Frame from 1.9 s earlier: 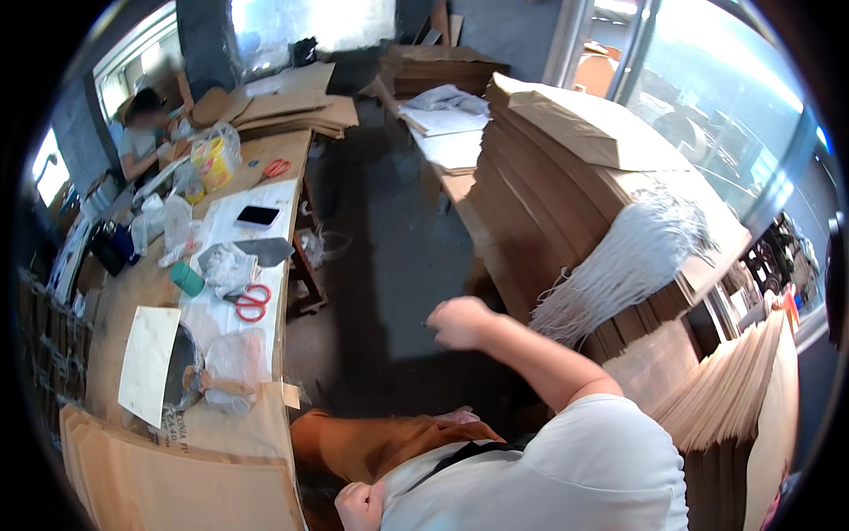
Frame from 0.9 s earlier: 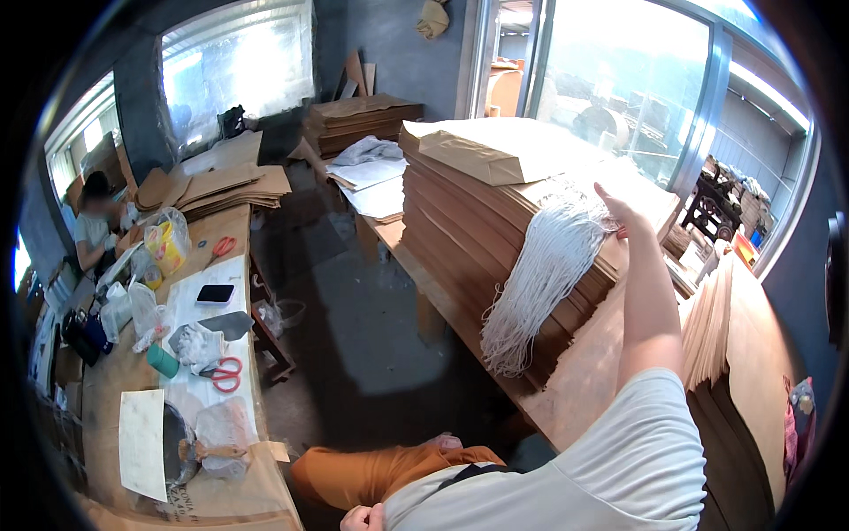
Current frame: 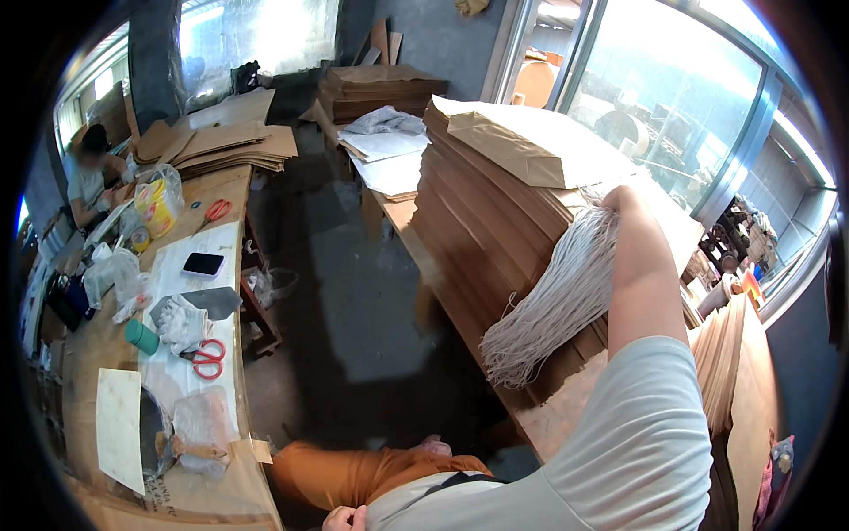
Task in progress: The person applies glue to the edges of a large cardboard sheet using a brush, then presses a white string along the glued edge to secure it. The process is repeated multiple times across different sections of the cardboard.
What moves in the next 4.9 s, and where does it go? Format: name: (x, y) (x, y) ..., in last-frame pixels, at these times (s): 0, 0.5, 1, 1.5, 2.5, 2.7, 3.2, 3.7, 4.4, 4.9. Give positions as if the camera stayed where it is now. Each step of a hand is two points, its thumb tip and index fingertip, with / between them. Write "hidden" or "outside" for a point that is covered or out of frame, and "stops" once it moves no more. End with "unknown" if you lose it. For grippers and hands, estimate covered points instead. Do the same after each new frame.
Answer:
bundle of white strings: (560, 289) (561, 285) (579, 262) (564, 240) outside outside outside (361, 529) outside outside
wooden-handled glue brush: (199, 449) (199, 449) (199, 449) (199, 449) (199, 449) (199, 449) (199, 449) (199, 449) (142, 401) (131, 387)
left hand: (363, 508)/(359, 516) (360, 514)/(356, 524) (366, 523)/outside (358, 528)/(353, 529) outside outside outside outside outside outside
right hand: (601, 213)/(610, 208) (613, 208)/(624, 206) (628, 158)/(624, 151) (624, 79)/(608, 70) unknown

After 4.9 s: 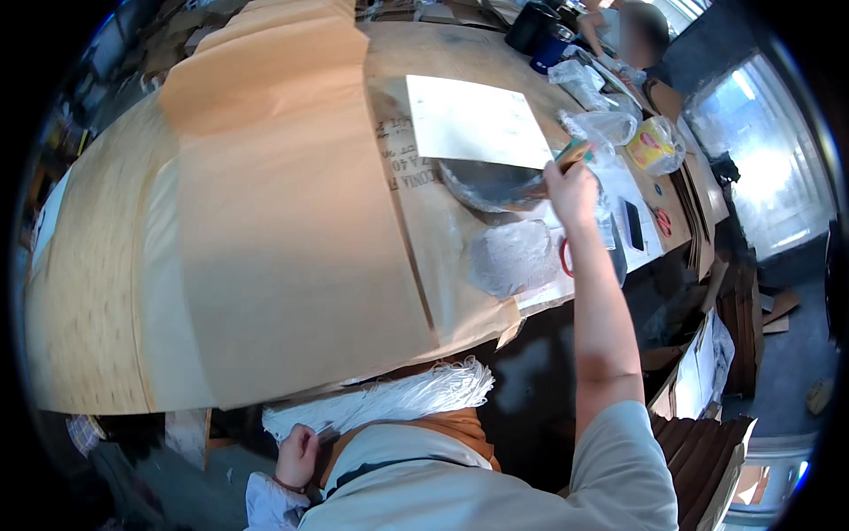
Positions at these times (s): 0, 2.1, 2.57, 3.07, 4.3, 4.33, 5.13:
wooden-handled glue brush: (557, 167) (543, 287) stops
brown paper bag sheet: (285, 232) (285, 232) (285, 232) (285, 232) (292, 264) (290, 264) (279, 262)
single white string: hidden (269, 452) (249, 457) (316, 368) (328, 363) (328, 363) (399, 344)
left hand: (316, 439)/(315, 441) (257, 454)/(257, 455) (205, 463)/(206, 463) (194, 396)/(195, 392) (248, 399)/(251, 380) (249, 399)/(251, 380) (302, 391)/(272, 353)
right hand: (547, 163)/(567, 176) (558, 289)/(549, 275) (451, 415)/(435, 414) (444, 335)/(445, 331) (416, 326)/(435, 323) (413, 327)/(429, 324) (328, 379)/(326, 332)

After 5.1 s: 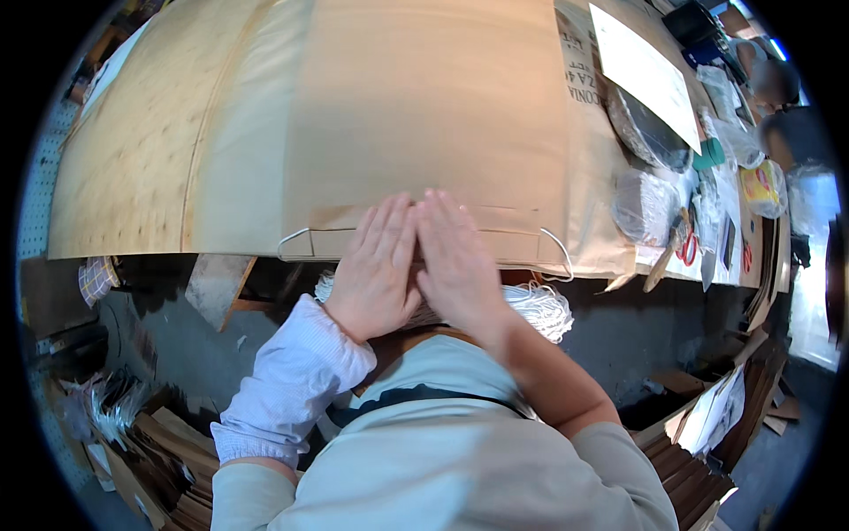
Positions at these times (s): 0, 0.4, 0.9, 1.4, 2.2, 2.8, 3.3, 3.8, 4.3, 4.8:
wooden-handled glue brush: (670, 248) (670, 248) (670, 248) (670, 248) (684, 248) (403, 248) (551, 253) (410, 257) (589, 232) (671, 239)
brown paper bag sheet: (427, 106) (450, 93) (378, 72) (206, 114) (232, 114) stops
single white string: (554, 242) (553, 236) (528, 268) (275, 211) (259, 226) stops
left hand: (399, 259)/(383, 202) (329, 230)/(304, 192) (268, 244)/(269, 254) (131, 213)/(124, 219) (389, 326)/(391, 321) (342, 317)/(336, 310) (343, 295)/(335, 287) (333, 297)/(327, 291) (334, 296)/(329, 290) (346, 393)/(344, 395)
right hand: (435, 256)/(458, 200) (537, 234)/(578, 207) (536, 250)/(532, 225) (272, 236)/(279, 202) (682, 257)/(685, 241) (378, 245)/(380, 242) (540, 236)/(547, 244) (405, 256)/(408, 249) (593, 226)/(589, 219) (561, 323)/(557, 301)

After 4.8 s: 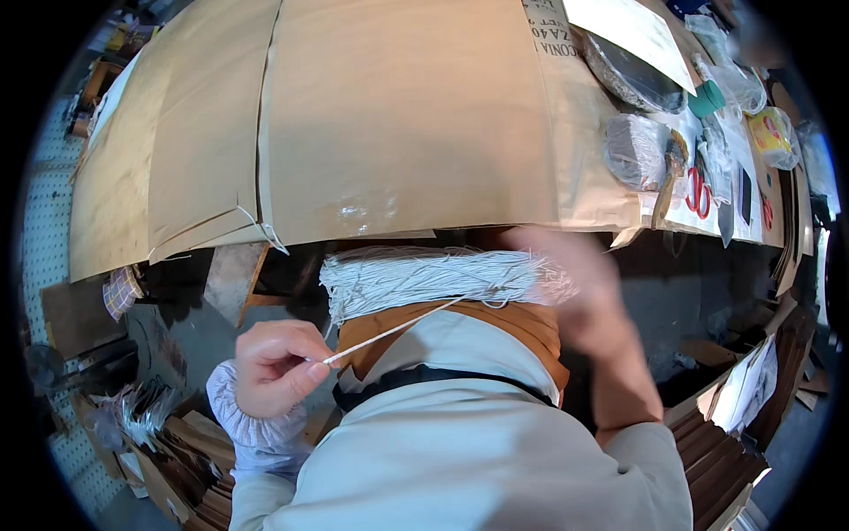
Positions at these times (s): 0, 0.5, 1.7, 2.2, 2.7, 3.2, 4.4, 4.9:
wooden-handled glue brush: (669, 179) (669, 179) (669, 179) (669, 179) (669, 179) (669, 179) (680, 93) (697, 88)
brown paper bag sheet: (405, 106) (405, 106) (399, 101) (403, 86) (375, 62) (192, 121) (201, 116) (201, 116)
single white string: (395, 328) (428, 198) hidden (537, 196) (547, 222) (269, 203) (245, 217) (245, 217)
left hand: (317, 356)/(317, 359) (293, 219)/(291, 213) (310, 206)/(299, 208) (333, 226)/(290, 188) (283, 224)/(292, 227) (140, 233)/(145, 237) (407, 287)/(412, 262) (387, 306)/(389, 302)
right hand: (553, 277)/(543, 253) (555, 201)/(554, 199) (516, 181)/(524, 162) (519, 202)/(562, 162) (560, 203)/(555, 174) (275, 190)/(273, 167) (675, 83)/(677, 94) (687, 79)/(695, 102)

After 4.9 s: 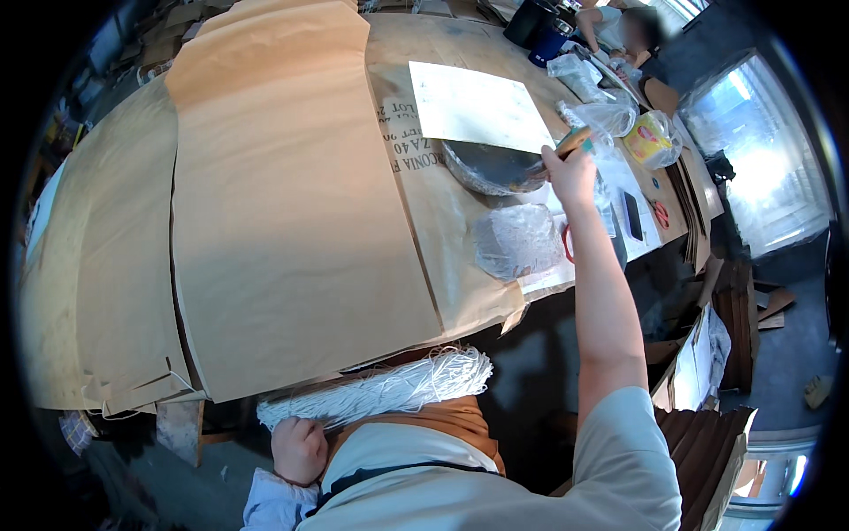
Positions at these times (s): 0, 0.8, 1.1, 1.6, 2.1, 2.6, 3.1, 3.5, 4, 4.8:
wooden-handled glue brush: (554, 154) (257, 393) (260, 387) (385, 318) (547, 261) (545, 252) stops
brown paper bag sheet: (292, 219) (292, 219) (292, 219) (292, 219) (292, 219) (292, 219) (292, 219) (290, 223) (291, 232) (276, 212)
single white string: hidden hidden hidden hidden (260, 430) (239, 426) (327, 345) (332, 347) hidden hidden
left hand: (321, 436)/(321, 433) (254, 427)/(250, 423) (256, 421)/(253, 418) (248, 422)/(248, 420) (252, 437)/(249, 437) (191, 438)/(190, 433) (226, 374)/(221, 366) (241, 390)/(249, 370) (231, 365)/(222, 361) (230, 377)/(194, 352)
right hand: (543, 148)/(555, 166) (267, 393)/(258, 382) (268, 388)/(265, 378) (383, 310)/(397, 314) (554, 267)/(547, 249) (459, 382)/(451, 379) (425, 316)/(432, 307) (420, 314)/(425, 307) (402, 304)/(398, 288) (417, 311)/(421, 283)

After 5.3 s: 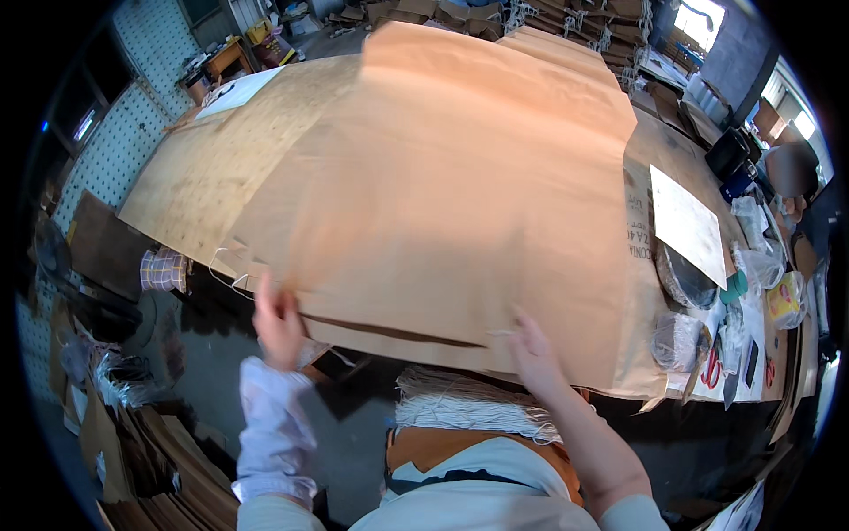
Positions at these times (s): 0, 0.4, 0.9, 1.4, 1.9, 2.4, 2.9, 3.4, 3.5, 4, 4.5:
wooden-handled glue brush: (698, 361) (698, 361) (698, 361) (698, 361) (698, 361) (698, 361) (698, 361) (726, 351) (729, 301) (727, 296) (554, 378)
brown paper bag sheet: (424, 206) (329, 189) (346, 193) (337, 187) (353, 186) stops
single white string: (500, 332) (364, 292) (372, 296) (358, 299) (375, 290) (367, 281) (360, 294) stops
left hand: (293, 291)/(273, 264) (234, 254)/(226, 237) (236, 236)/(224, 240) (228, 232)/(234, 241) (233, 235)/(236, 240) (240, 248)/(240, 256) (398, 354)/(400, 324) (502, 385)/(520, 335) (508, 386)/(515, 334) (457, 416)/(462, 410) (422, 402)/(426, 396)
right hand: (514, 336)/(515, 307) (378, 290)/(390, 273) (378, 276)/(415, 259) (361, 279)/(381, 259) (386, 276)/(397, 260) (366, 295)/(393, 269) (627, 396)/(623, 380) (721, 347)/(727, 345) (731, 298)/(730, 309) (725, 285)/(724, 299) (556, 384)/(559, 364)

